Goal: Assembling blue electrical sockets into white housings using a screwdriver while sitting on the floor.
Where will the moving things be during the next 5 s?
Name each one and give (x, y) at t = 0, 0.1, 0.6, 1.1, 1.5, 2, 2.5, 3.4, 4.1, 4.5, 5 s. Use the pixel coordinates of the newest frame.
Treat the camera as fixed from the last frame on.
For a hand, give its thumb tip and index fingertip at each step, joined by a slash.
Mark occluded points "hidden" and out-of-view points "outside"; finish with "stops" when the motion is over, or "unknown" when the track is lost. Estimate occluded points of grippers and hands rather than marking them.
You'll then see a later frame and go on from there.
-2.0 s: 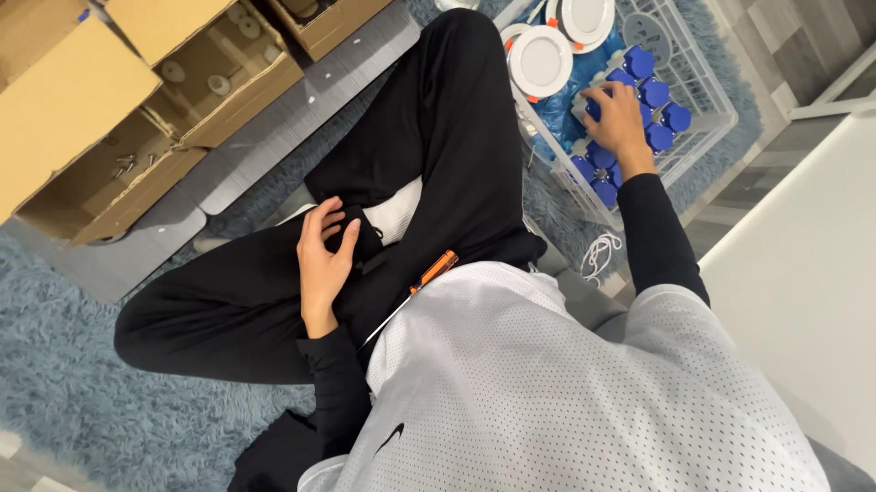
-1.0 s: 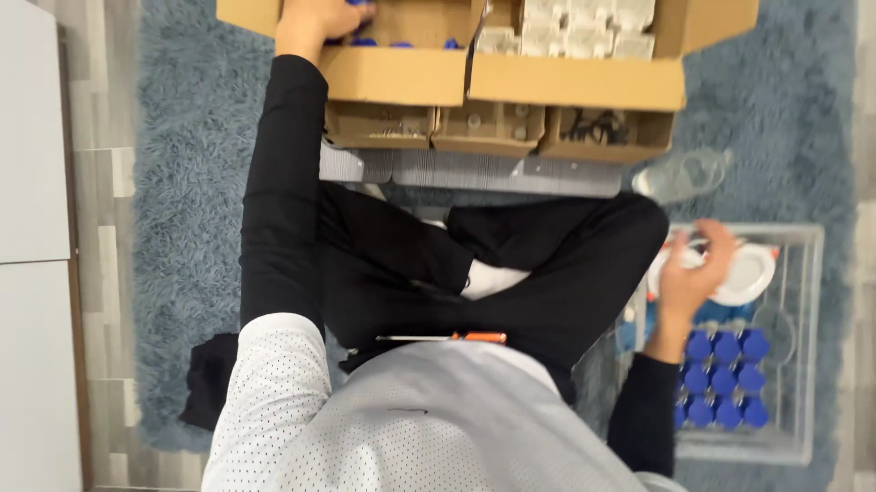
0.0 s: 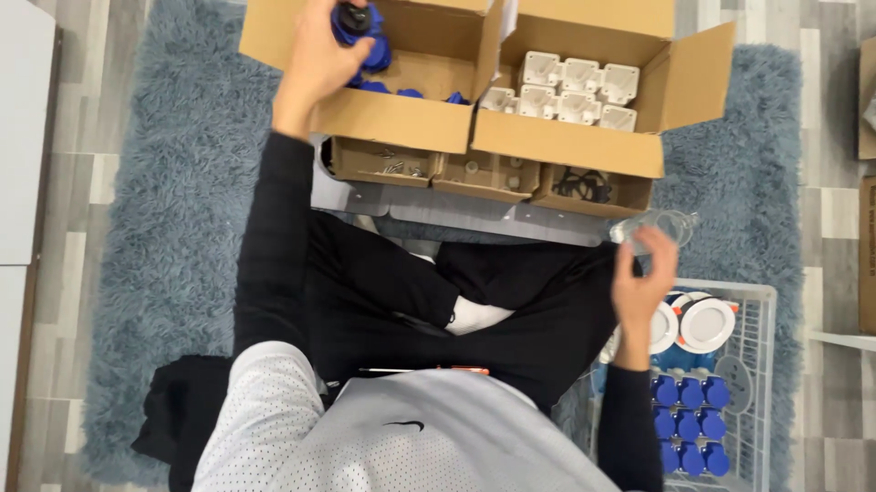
blue socket with black back: (359, 27) (359, 41) (379, 201) (432, 223) (442, 218) (442, 217) (441, 212) (444, 203) (446, 207) stops
black rubber gasket: hidden hidden hidden hidden hidden hidden (583, 193) (446, 215) stops
left hand: (363, 42)/(359, 9) (365, 68)/(359, 25) (390, 229)/(378, 192) (445, 246)/(438, 217) (453, 239)/(446, 213) (455, 236)/(446, 210) (451, 235)/(441, 207) (432, 221)/(436, 222) stops
right hand: (629, 241)/(634, 235) (641, 220)/(642, 214) (594, 198)/(597, 199) (563, 169)/(571, 159) (556, 180)/(573, 162) (586, 186)/(587, 183) (598, 198)/(592, 190) (459, 225)/(456, 223) stops

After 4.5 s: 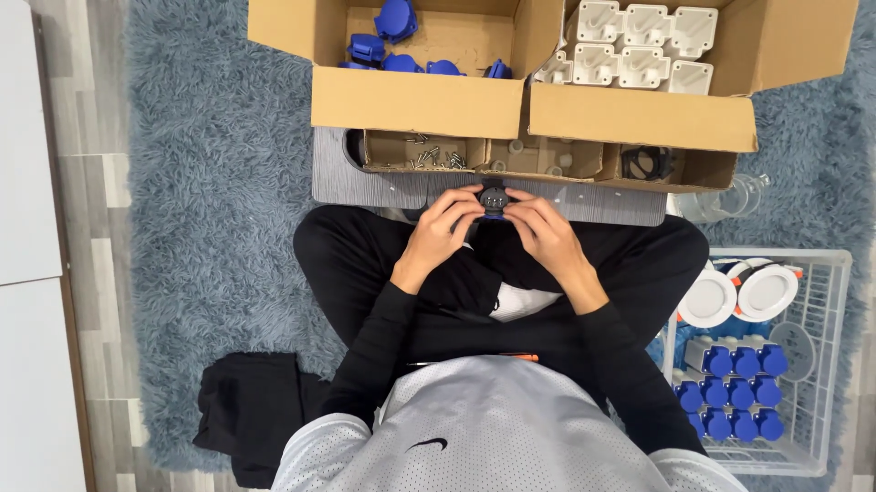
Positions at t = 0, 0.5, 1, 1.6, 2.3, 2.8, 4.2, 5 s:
blue socket with black back: (494, 200) (493, 200) (491, 201) (490, 203) (503, 223) (513, 236) (443, 216) (444, 222)
black rubber gasket: (494, 206) (493, 208) (491, 213) (490, 215) (502, 232) (512, 241) hidden hidden
white plastic housing: (554, 68) (554, 68) (554, 68) (554, 68) (554, 68) (554, 68) (574, 54) (665, 163)
left hand: (480, 211)/(486, 211) (481, 211)/(482, 215) (490, 223)/(473, 203) (492, 220)/(468, 204) (499, 241)/(489, 215) (511, 253)/(504, 223) (439, 232)/(437, 191) (443, 236)/(442, 196)
right hand: (508, 211)/(504, 211) (510, 214)/(506, 214) (509, 216)/(505, 215) (508, 220)/(504, 215) (519, 214)/(518, 208) (526, 226)/(524, 217) (548, 67)/(573, 44) (684, 136)/(648, 128)

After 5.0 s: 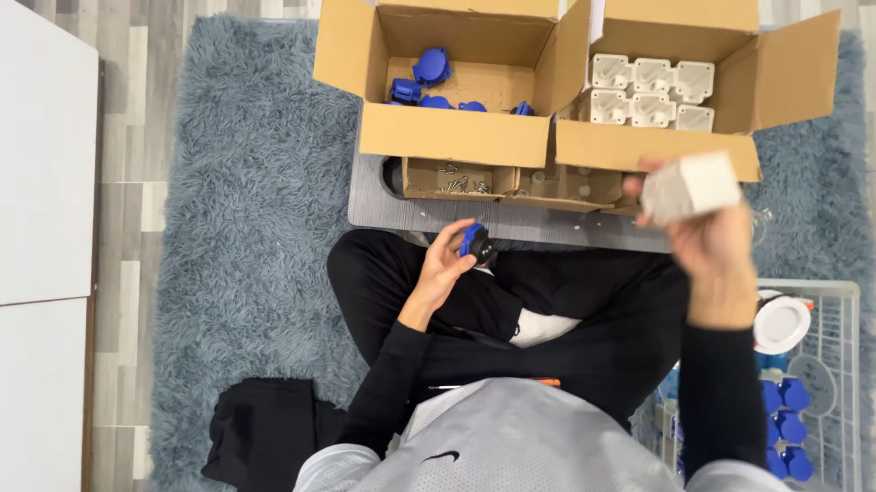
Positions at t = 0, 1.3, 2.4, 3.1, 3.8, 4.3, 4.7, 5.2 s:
blue socket with black back: (476, 245) (525, 287) (469, 272) (462, 269) (463, 270) (471, 271) (477, 274) (482, 279)
white plastic housing: (688, 189) (526, 272) (482, 260) (477, 260) (479, 260) (486, 259) (489, 262) (492, 265)
small white threaded plug: hidden hidden hidden hidden (520, 257) (508, 271) (510, 272) (512, 276)
left hand: (476, 257)/(474, 221) (533, 303)/(533, 273) (487, 268)/(476, 242) (478, 261)/(473, 242) (478, 262)/(476, 242) (491, 267)/(484, 244) (496, 272)/(488, 248) (503, 281)/(493, 250)
right hand: (704, 164)/(670, 158) (512, 308)/(519, 262) (542, 184)/(545, 181) (533, 180)/(538, 175) (526, 264)/(514, 248) (510, 280)/(506, 267) (512, 278)/(509, 269) (514, 281)/(511, 274)

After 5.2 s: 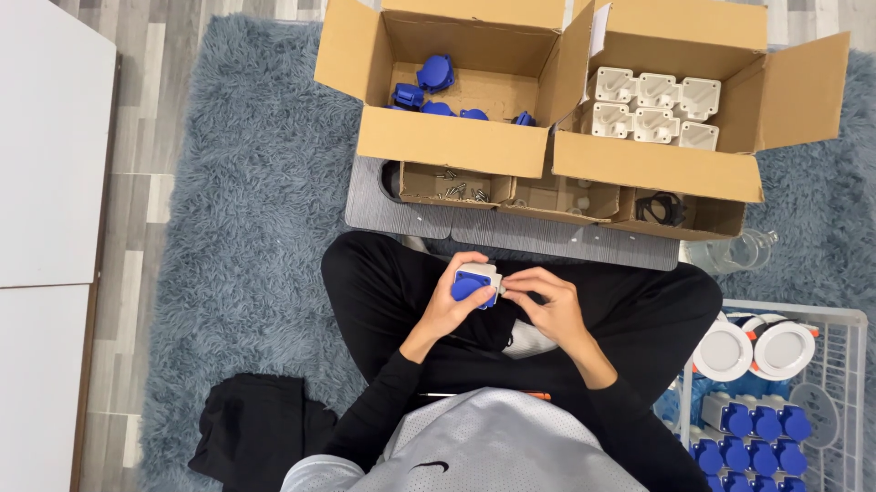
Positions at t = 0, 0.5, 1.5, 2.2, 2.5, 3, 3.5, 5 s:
blue socket with black back: (472, 288) (487, 295) (483, 232) (492, 230) stops
white plastic housing: (483, 275) (489, 276) (479, 248) (486, 248) stops
orange-handled screwdriver: (523, 395) (523, 395) (505, 391) (561, 291) (592, 230) (511, 195) (531, 187) (575, 181)
left hand: (494, 291)/(486, 260) (511, 303)/(494, 262) (499, 248)/(482, 213) (511, 246)/(485, 213) (512, 252)/(481, 216) (474, 232)/(451, 202) (450, 199)/(439, 174) (451, 179)/(455, 172)
right hand: (504, 291)/(501, 285) (511, 281)/(505, 283) (523, 400)/(512, 391) (603, 296)/(610, 280) (634, 242)/(670, 227) (511, 200)/(540, 185) (547, 181)/(576, 164) (625, 174)/(659, 160)

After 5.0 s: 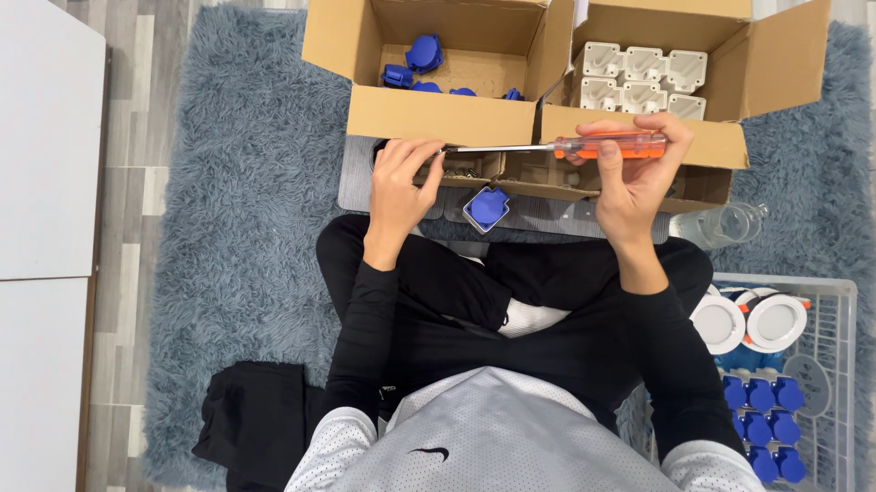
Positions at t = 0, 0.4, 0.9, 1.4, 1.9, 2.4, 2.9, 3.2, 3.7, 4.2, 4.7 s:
orange-handled screwdriver: (561, 146) (563, 153) (567, 158) (579, 160) (594, 162) (559, 175) (544, 169) (541, 166) (541, 168) (543, 177) (540, 169)
small metal screw: (445, 149) (448, 156) (452, 163) (468, 179) (510, 200) (508, 207) hidden hidden hidden hidden hidden
left hand: (441, 154)/(445, 147) (447, 159)/(451, 151) (447, 163)/(457, 155) (464, 184)/(472, 175) (503, 228)/(491, 190) (498, 233)/(496, 200) stops
right hand: (610, 138)/(643, 121) (613, 144)/(644, 127) (616, 150)/(649, 130) (617, 151)/(663, 109) (623, 139)/(669, 100) (569, 164)/(591, 118) (537, 169)/(555, 119) (525, 164)/(548, 111) (522, 160)/(539, 113) (553, 183)/(535, 118) (521, 158)/(534, 110)

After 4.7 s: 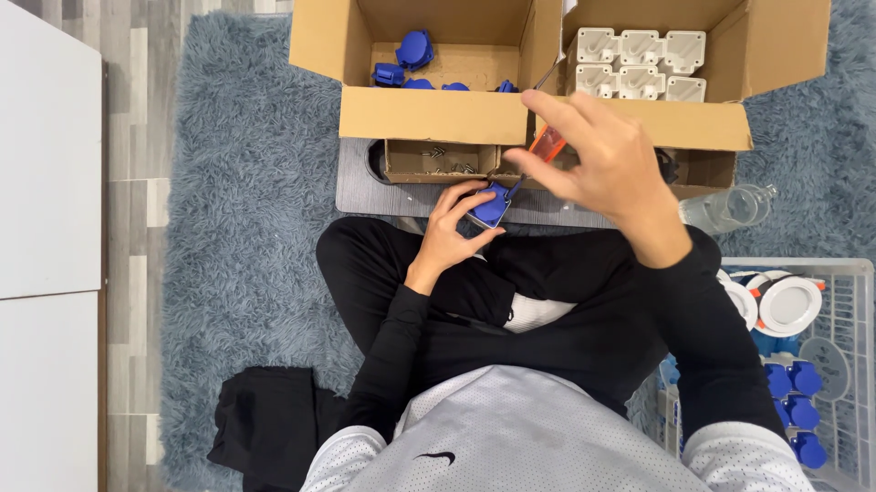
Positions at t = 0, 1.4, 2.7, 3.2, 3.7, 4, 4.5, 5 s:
orange-handled screwdriver: (534, 160) (534, 167) (527, 195) (528, 204) (530, 207) (532, 197) (539, 166) (536, 169)
right hand: (514, 150)/(525, 100) (532, 170)/(528, 112) (523, 197)/(511, 149) (525, 204)/(515, 159) (540, 206)/(526, 157) (540, 195)/(528, 140) (524, 164)/(536, 110) (513, 156)/(527, 109)

